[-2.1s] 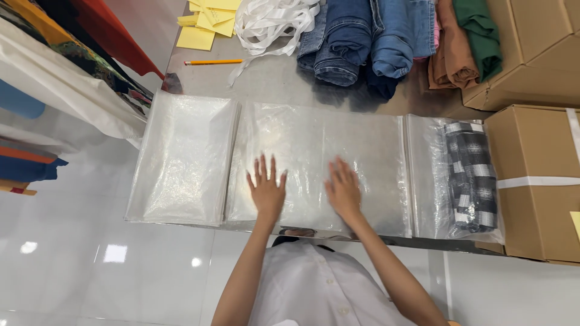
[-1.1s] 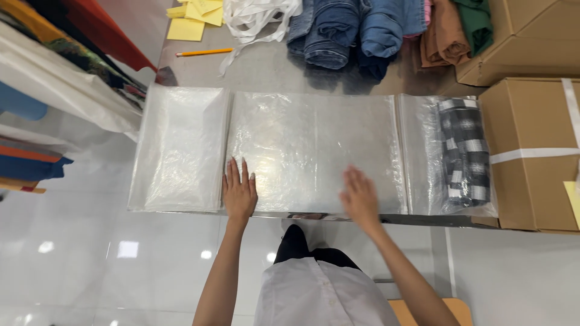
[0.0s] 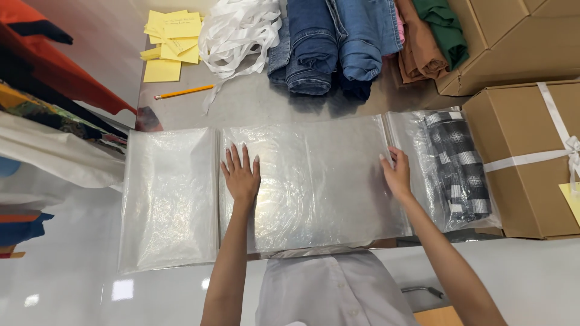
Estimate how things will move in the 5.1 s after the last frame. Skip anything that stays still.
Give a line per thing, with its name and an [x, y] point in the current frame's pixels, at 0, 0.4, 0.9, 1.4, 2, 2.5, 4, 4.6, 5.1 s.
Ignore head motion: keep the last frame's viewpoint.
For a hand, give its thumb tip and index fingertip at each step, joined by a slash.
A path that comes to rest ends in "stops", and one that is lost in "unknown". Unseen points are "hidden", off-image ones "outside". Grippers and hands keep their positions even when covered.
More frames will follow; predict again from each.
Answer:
clear plastic zip bag: [312, 184] [311, 185] [308, 185] [314, 186] [314, 191] [320, 192] [282, 190] stops
left hand: [259, 157]/[245, 147] [260, 156]/[247, 147] [363, 171]/[351, 155] [380, 192]/[380, 190] [358, 196]/[366, 207] [298, 220]/[309, 222] [277, 191]/[269, 178] [268, 190]/[263, 174] [259, 181]/[247, 172]
right hand: [380, 157]/[389, 148] [385, 133]/[383, 129] [398, 201]/[399, 209] [380, 173]/[376, 179] [363, 198]/[364, 195] [417, 140]/[421, 138] [314, 139]/[315, 140] [261, 209]/[259, 188] [331, 152]/[337, 133]

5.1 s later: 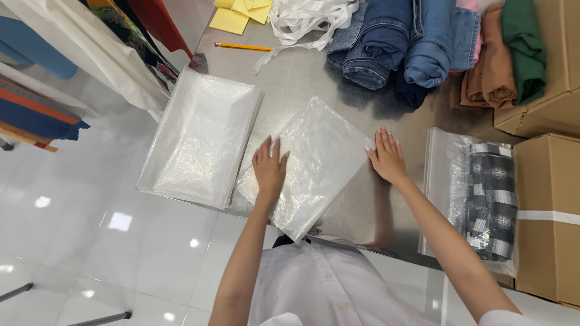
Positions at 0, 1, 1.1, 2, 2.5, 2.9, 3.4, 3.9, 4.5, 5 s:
clear plastic zip bag: [306, 165] [325, 189] [323, 189] [201, 142] [206, 142] [199, 138] stops
left hand: [289, 151]/[279, 139] [284, 186]/[279, 191] [285, 186]/[280, 187] [159, 135]/[152, 135] [175, 112]/[169, 97] [175, 118]/[177, 101] [183, 115]/[180, 101] [223, 103]/[223, 88] [179, 129]/[175, 116] [169, 130]/[169, 117]
right hand: [366, 148]/[377, 132] [357, 199]/[369, 181] [359, 194]/[360, 187] [240, 142]/[245, 145] [244, 143]/[247, 149] [189, 132]/[196, 114] [222, 108]/[238, 93] [225, 109]/[239, 93] [225, 110]/[239, 94] [174, 175]/[181, 154]

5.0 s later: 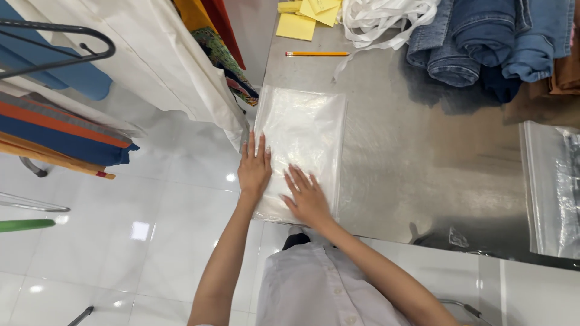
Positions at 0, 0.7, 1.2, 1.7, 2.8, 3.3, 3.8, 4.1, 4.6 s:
clear plastic zip bag: [555, 190] [555, 190] [555, 190] [558, 189] [422, 174] [398, 177] [417, 177] stops
rolled black-and-white plaid garment: outside outside outside outside [432, 182] [411, 175] [430, 182] [444, 184] [444, 184]
left hand: [268, 150]/[262, 135] [295, 142]/[291, 134] [459, 163]/[457, 159] [550, 221]/[544, 221] [420, 191]/[408, 190] [393, 176]/[392, 169] [535, 214]/[521, 202] [539, 224]/[513, 213] [527, 223]/[520, 223]
right hand: [281, 197]/[283, 174] [398, 167]/[394, 152] [519, 210]/[543, 197] [551, 203]/[551, 189] [480, 188]/[474, 180] [433, 191]/[430, 181] [531, 189]/[520, 191] [538, 207]/[534, 208] [535, 215]/[535, 210]

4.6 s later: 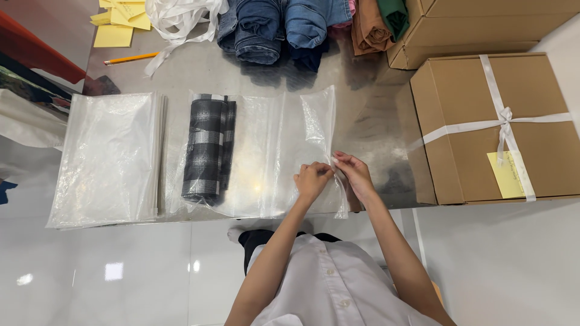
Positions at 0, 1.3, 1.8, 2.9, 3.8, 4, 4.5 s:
clear plastic zip bag: [261, 154] [257, 158] [255, 157] [257, 157] [274, 156] [276, 158] [288, 158]
rolled black-and-white plaid garment: [208, 149] [208, 149] [208, 149] [208, 149] [208, 149] [208, 149] [223, 146]
left hand: [333, 171]/[332, 172] [324, 169]/[322, 173] [326, 167]/[323, 173] [335, 172]/[333, 175] [320, 153]/[325, 151] [241, 146]/[242, 141] [199, 149]/[200, 151]
right hand: [334, 162]/[336, 158] [330, 183]/[342, 157] [329, 187]/[338, 161] [335, 183]/[343, 162] [312, 148]/[284, 139] [275, 144]/[266, 141] [235, 139]/[238, 140]

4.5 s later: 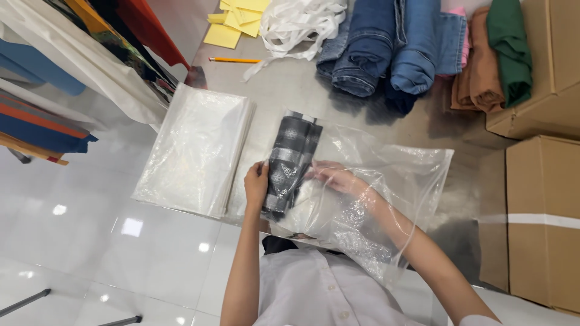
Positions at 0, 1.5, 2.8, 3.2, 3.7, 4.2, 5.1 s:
clear plastic zip bag: [344, 190] [353, 183] stops
rolled black-and-white plaid garment: [291, 165] [360, 173] [487, 126] [469, 97] [454, 52] [456, 57] [456, 57]
left hand: [268, 161]/[266, 162] [269, 145]/[272, 149] [465, 146]/[452, 122] [489, 103]/[463, 87] [462, 55]/[443, 45] [463, 74]/[450, 63] [327, 188]/[316, 175]
right hand: [308, 164]/[307, 163] [352, 160]/[355, 160] [483, 137]/[521, 108] [491, 99]/[491, 89] [455, 130]/[465, 116] [507, 124]/[512, 115] [348, 218]/[341, 199]

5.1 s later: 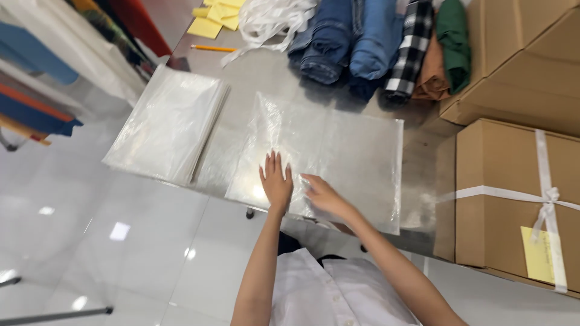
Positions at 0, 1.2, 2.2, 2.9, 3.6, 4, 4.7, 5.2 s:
clear plastic zip bag: [322, 161] [322, 161] [322, 161] [322, 161] [322, 161] [322, 161] [319, 168] [308, 163]
left hand: [289, 165]/[280, 153] [266, 176]/[258, 161] [356, 191]/[358, 172] [278, 136]/[267, 127] [279, 117]/[271, 106] [273, 113]/[266, 103] [255, 141]/[243, 137] [248, 117]/[241, 116]
right hand: [307, 191]/[300, 175] [289, 178]/[283, 165] [376, 154]/[384, 142] [373, 156]/[382, 143] [374, 157]/[381, 144] [289, 136]/[287, 120] [352, 161]/[358, 146] [350, 164]/[355, 156]

